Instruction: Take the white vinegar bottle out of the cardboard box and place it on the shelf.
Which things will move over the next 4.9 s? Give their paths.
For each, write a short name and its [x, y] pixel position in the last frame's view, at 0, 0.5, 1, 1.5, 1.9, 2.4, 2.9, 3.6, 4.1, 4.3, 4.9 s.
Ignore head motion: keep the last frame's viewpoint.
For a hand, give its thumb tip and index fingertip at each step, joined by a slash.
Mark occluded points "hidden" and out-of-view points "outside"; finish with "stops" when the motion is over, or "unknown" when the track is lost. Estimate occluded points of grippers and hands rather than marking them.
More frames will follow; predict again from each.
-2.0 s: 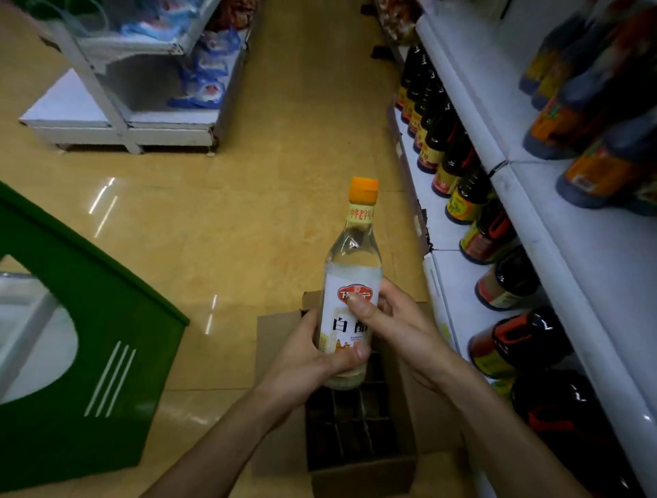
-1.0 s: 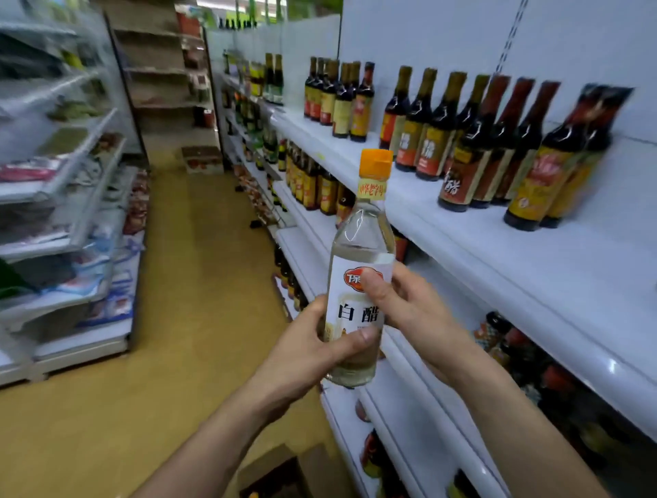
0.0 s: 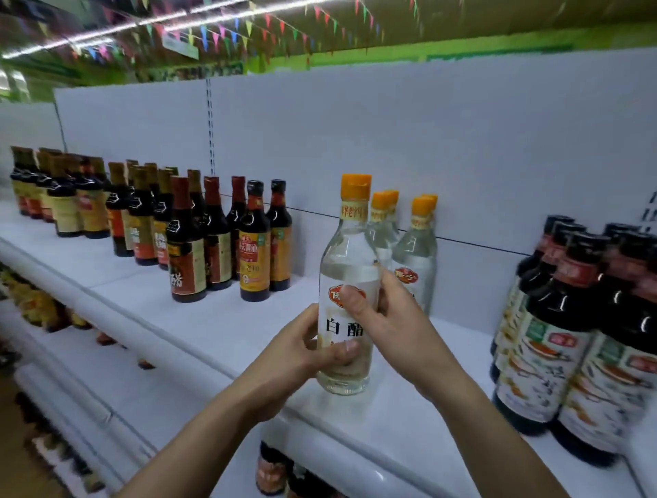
white vinegar bottle with orange cap: [348, 296] [343, 291] [341, 282] [349, 276] [353, 273] [350, 273] [350, 273] [348, 279] [348, 279] hidden hidden
left hand: [356, 340]/[354, 311] [354, 337]/[358, 308] [351, 326]/[356, 298] [355, 313]/[356, 286] [358, 312]/[359, 288] [355, 308]/[356, 291] [356, 311]/[347, 277] [268, 332]/[269, 319] [16, 476]/[20, 457] outside outside
right hand: [341, 285]/[344, 269] [340, 286]/[349, 275] [330, 306]/[350, 281] [344, 303]/[366, 291] [347, 301]/[367, 292] [345, 300]/[364, 291] [349, 307]/[370, 306] [265, 329]/[263, 319] outside/[0, 452] outside outside

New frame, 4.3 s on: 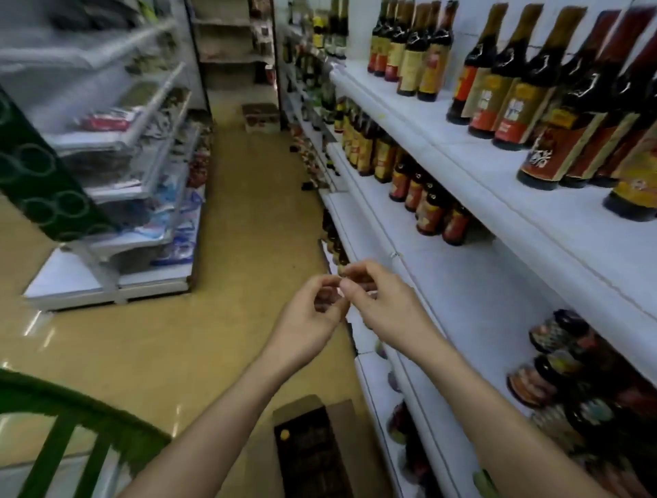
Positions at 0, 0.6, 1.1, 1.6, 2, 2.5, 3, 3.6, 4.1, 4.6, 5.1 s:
white vinegar bottle with orange cap: [285, 440] [285, 440] [285, 440] [285, 447] [291, 451] [296, 456] [300, 466] [291, 458] [288, 443] [288, 441] [285, 467]
left hand: [348, 293]/[347, 283] [275, 402]/[271, 390] [293, 459]/[284, 444] [279, 442]/[278, 426] [287, 446]/[283, 422] [302, 454]/[299, 431] [308, 470]/[312, 451] [302, 459]/[295, 436] [299, 448]/[294, 427] [303, 451]/[293, 435] [303, 487]/[293, 469]
right hand: [343, 276]/[341, 268] [279, 387]/[278, 383] [293, 441]/[293, 434] [281, 445]/[282, 431] [287, 442]/[286, 434] [294, 423]/[286, 416] [302, 414]/[288, 418] [290, 444]/[284, 418] [284, 444]/[281, 424] [287, 445]/[282, 432] [288, 466]/[282, 456]

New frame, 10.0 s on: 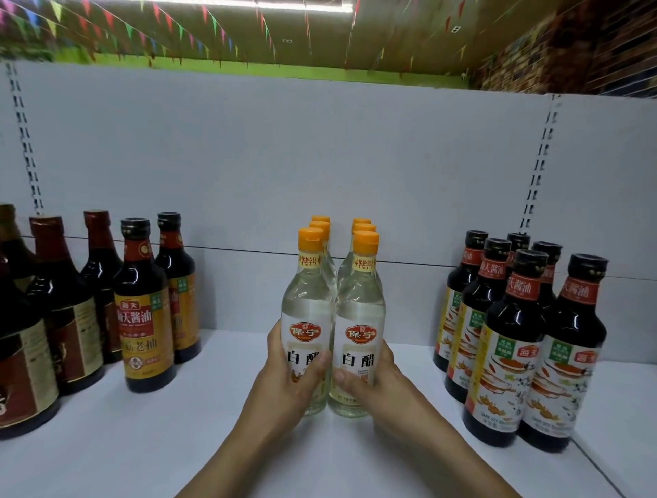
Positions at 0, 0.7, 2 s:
left hand: [328, 351]/[301, 314] [289, 319]/[293, 301] [294, 309]/[324, 325]
right hand: [330, 370]/[353, 335] [360, 344]/[361, 326] [383, 311]/[344, 323]

